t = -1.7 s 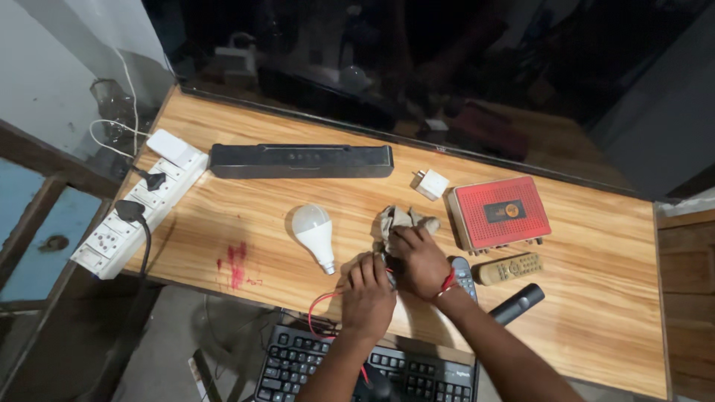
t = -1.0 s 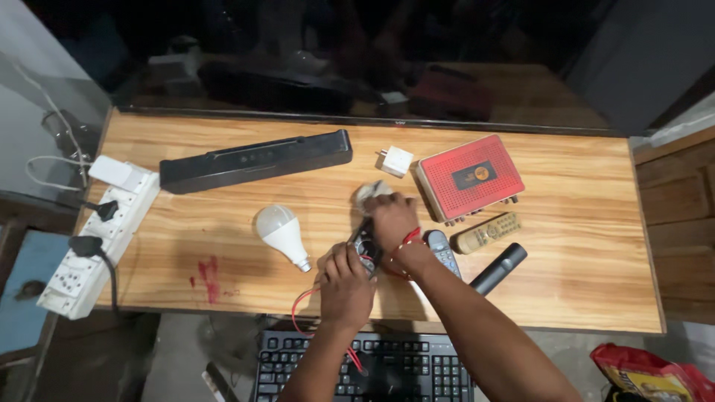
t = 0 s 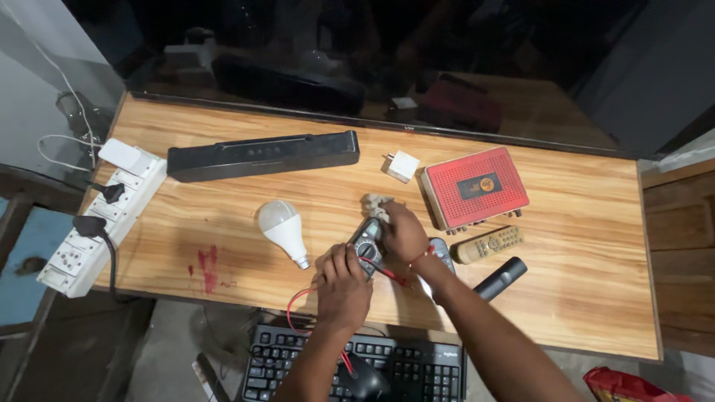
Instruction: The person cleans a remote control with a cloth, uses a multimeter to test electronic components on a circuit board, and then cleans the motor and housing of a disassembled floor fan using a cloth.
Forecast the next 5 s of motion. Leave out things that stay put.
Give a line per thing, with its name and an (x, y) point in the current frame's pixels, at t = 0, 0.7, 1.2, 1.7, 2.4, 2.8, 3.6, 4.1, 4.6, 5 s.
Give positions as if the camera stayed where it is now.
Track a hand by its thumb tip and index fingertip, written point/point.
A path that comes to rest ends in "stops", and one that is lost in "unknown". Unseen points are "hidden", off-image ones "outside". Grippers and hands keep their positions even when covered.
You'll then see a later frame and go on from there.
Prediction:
beige cleaning cloth: (378, 208) (388, 253) (378, 254) (367, 232) (398, 240) (383, 262) (361, 234) (390, 254) (374, 250) (390, 236)
gray digital multimeter: (365, 245) (366, 241) (368, 240) (361, 251) (367, 246) (364, 245) (347, 264) (360, 248) stops
left hand: (373, 281)/(347, 244) (364, 278)/(345, 242) (363, 280)/(346, 244) (371, 279)/(347, 247) (373, 283)/(346, 246) (365, 286)/(343, 245) (356, 293)/(332, 259) (365, 289)/(330, 260) stops
right hand: (386, 222)/(383, 202) (384, 266)/(389, 248) (371, 284)/(366, 265) (370, 254)/(361, 233) (391, 253)/(404, 247) (382, 270)/(389, 258) (358, 267)/(351, 243) (399, 276)/(393, 261) (373, 268)/(377, 255) (391, 255)/(396, 239)

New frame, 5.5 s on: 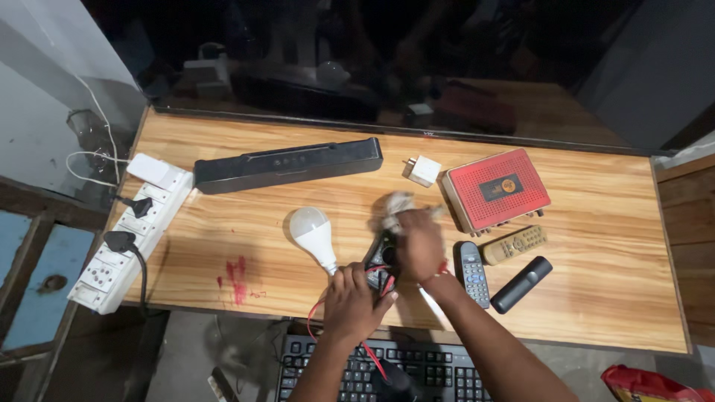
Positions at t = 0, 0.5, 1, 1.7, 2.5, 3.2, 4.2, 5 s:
beige cleaning cloth: (400, 210) (383, 211) (423, 216) (443, 305) (392, 381) (382, 380) (398, 377) (415, 372)
white light bulb: (313, 237) (313, 237) (313, 237) (313, 237) (313, 237) (276, 287) (447, 216) (443, 212)
red and black test probes with leads: (373, 358) (373, 358) (373, 358) (373, 358) (384, 338) (379, 346) stops
left hand: (395, 298)/(359, 266) (396, 296)/(360, 271) (397, 296)/(361, 274) (383, 288)/(361, 266) (370, 376)/(377, 361) (291, 287)/(238, 309) (471, 231)/(436, 200) (467, 228)/(424, 188)
right hand: (402, 234)/(395, 213) (381, 225)/(376, 214) (420, 224)/(425, 217) (454, 300)/(452, 292) (398, 359)/(395, 350) (387, 344)/(365, 341) (411, 353)/(406, 351) (428, 346)/(421, 344)

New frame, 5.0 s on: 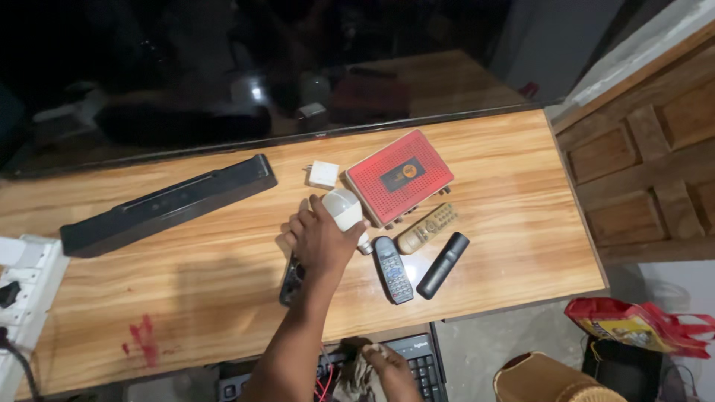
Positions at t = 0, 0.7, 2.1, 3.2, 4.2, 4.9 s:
beige cleaning cloth: (360, 377) (359, 375) outside outside outside (359, 397)
red and black test probes with leads: (325, 380) (325, 380) (347, 344) outside outside (235, 334)
left hand: (365, 228)/(314, 198) (215, 389)/(210, 390) (210, 391)/(229, 395) outside outside (256, 327)/(272, 309)
right hand: (368, 348)/(362, 347) (373, 342)/(371, 336) (353, 382)/(351, 382) outside outside (341, 343)/(323, 338)

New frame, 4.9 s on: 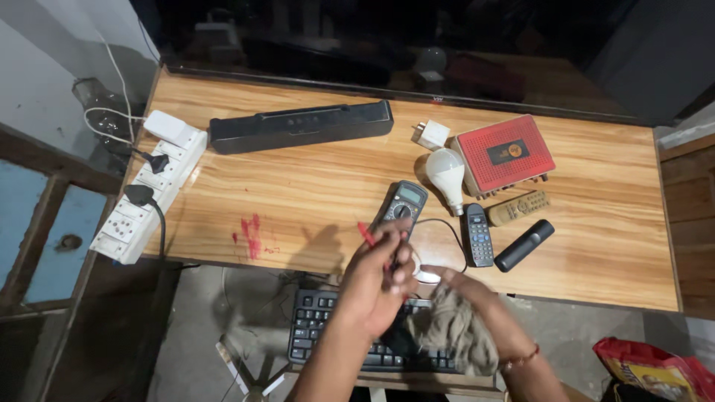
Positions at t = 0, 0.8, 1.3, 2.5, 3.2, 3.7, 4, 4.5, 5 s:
beige cleaning cloth: (455, 329) (471, 287) (450, 271) (448, 214) (465, 210) (444, 215) (450, 213) (449, 218) (444, 221)
red and black test probes with leads: (370, 237) (406, 208) (412, 188) (427, 201) (444, 202) (434, 209) (421, 237) (435, 223) (427, 227)
left hand: (394, 234)/(409, 225) (422, 209)/(428, 214) (435, 179)/(439, 205) (402, 200)/(443, 195) (432, 215)/(435, 226) (430, 234)/(432, 241) (426, 247)/(436, 234) (430, 246)/(437, 244) (422, 245)/(426, 245)
right hand: (450, 278)/(426, 273) (468, 251)/(462, 259) (439, 270)/(432, 244) (437, 206)/(443, 198) (469, 204)/(456, 202) (461, 194)/(457, 185) (436, 203)/(450, 196) (457, 195)/(449, 200) (463, 196)/(445, 199)

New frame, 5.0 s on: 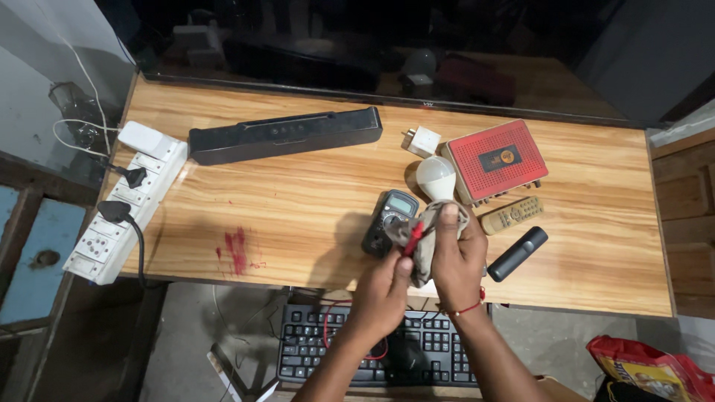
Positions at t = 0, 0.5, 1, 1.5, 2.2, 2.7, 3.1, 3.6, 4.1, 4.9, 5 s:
beige cleaning cloth: (431, 234) (434, 232) (420, 216) (417, 224) (440, 275) (446, 290) (455, 296) (441, 306) (398, 277) (364, 352) (350, 374)
red and black test probes with leads: (413, 240) (410, 263) (342, 231) (352, 225) (362, 215) (363, 212) (361, 205) stops
left hand: (410, 259)/(414, 257) (402, 272)/(402, 282) (353, 244)/(343, 245) (358, 237)/(346, 234) (359, 235)/(354, 220) (356, 253)/(350, 231) (380, 284)/(358, 261) (422, 319)/(400, 303) (340, 310)/(331, 300) (303, 370)/(289, 358) (300, 386)/(287, 375)
right hand: (450, 209)/(432, 211) (440, 198)/(448, 193) (416, 208)/(429, 192) (407, 229)/(418, 220) (449, 265)/(449, 261) (458, 272)/(452, 271) (475, 272)/(449, 267) (445, 266)/(422, 267) (440, 235)/(425, 235) (388, 309)/(378, 291) (367, 345)/(359, 312)

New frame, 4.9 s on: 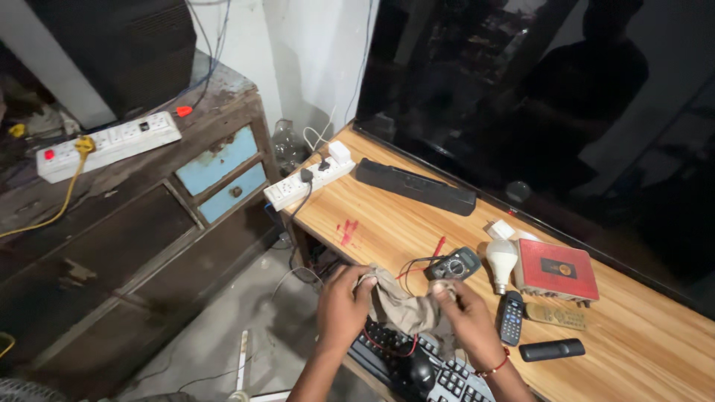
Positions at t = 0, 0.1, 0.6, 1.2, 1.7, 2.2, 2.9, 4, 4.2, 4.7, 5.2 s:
beige cleaning cloth: (408, 305) (394, 309) (341, 332) (332, 343) (328, 350) (314, 342) outside outside outside outside outside
left hand: (373, 279)/(368, 270) (369, 284)/(364, 275) (330, 294)/(333, 305) (303, 302)/(308, 289) (308, 309)/(333, 311) (282, 318)/(296, 336) outside outside outside outside outside
right hand: (435, 290)/(431, 284) (412, 302)/(414, 287) (357, 308)/(353, 304) (356, 311)/(338, 309) (367, 312)/(377, 289) (319, 357)/(321, 323) outside outside outside outside outside

